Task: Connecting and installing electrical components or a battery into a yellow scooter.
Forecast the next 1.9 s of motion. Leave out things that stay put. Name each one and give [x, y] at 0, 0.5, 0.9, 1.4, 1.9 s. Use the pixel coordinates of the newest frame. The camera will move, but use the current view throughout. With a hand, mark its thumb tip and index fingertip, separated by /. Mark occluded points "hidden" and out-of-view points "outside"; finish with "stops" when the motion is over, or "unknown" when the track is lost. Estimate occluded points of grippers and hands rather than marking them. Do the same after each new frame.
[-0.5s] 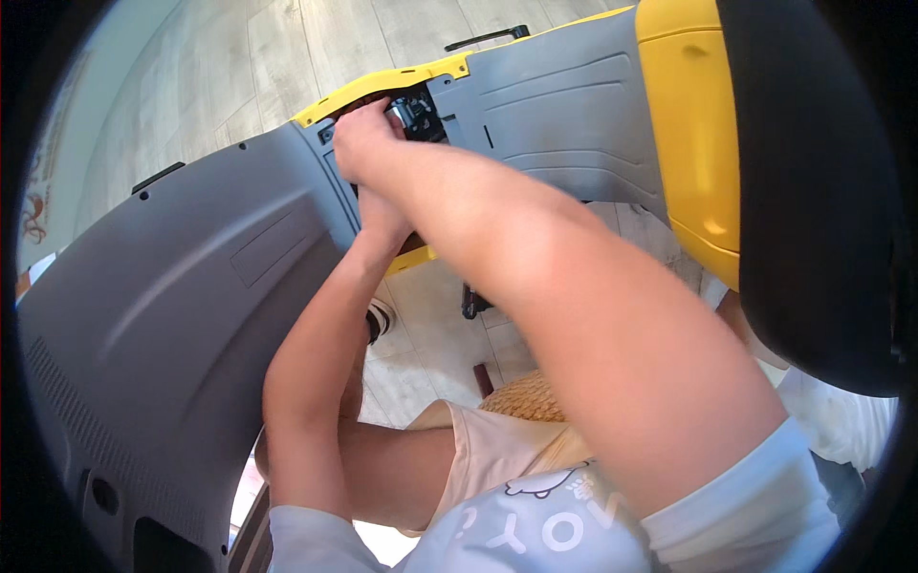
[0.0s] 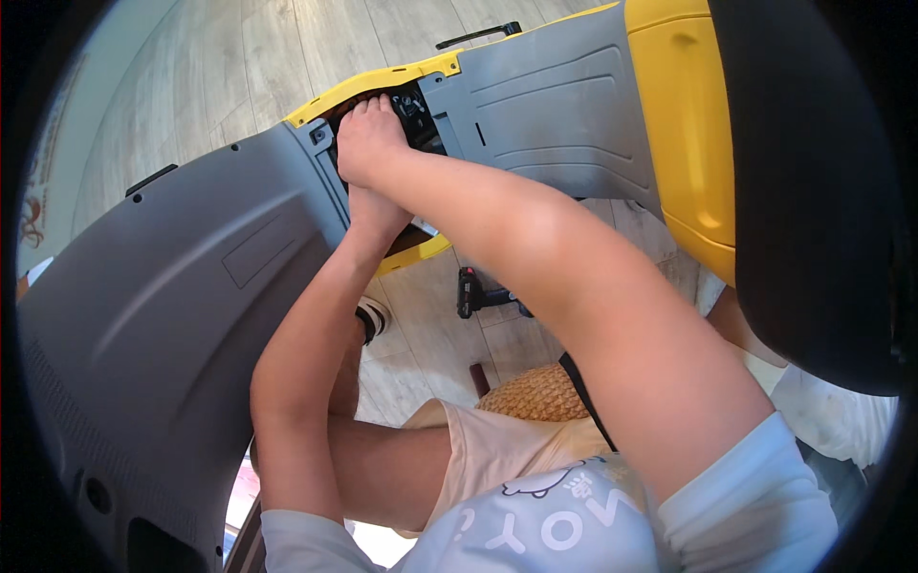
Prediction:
black electrical component with shiny label and wires: [397, 120] [380, 120] [371, 119] [377, 120] [380, 135]
left hand: [429, 175]/[396, 129] [405, 165]/[392, 116] [404, 168]/[387, 116] [414, 168]/[394, 117] [381, 164]/[374, 124]
right hand: [351, 144]/[360, 114] [363, 163]/[383, 111] [358, 166]/[376, 115] [355, 166]/[375, 113] [511, 261]/[506, 254]

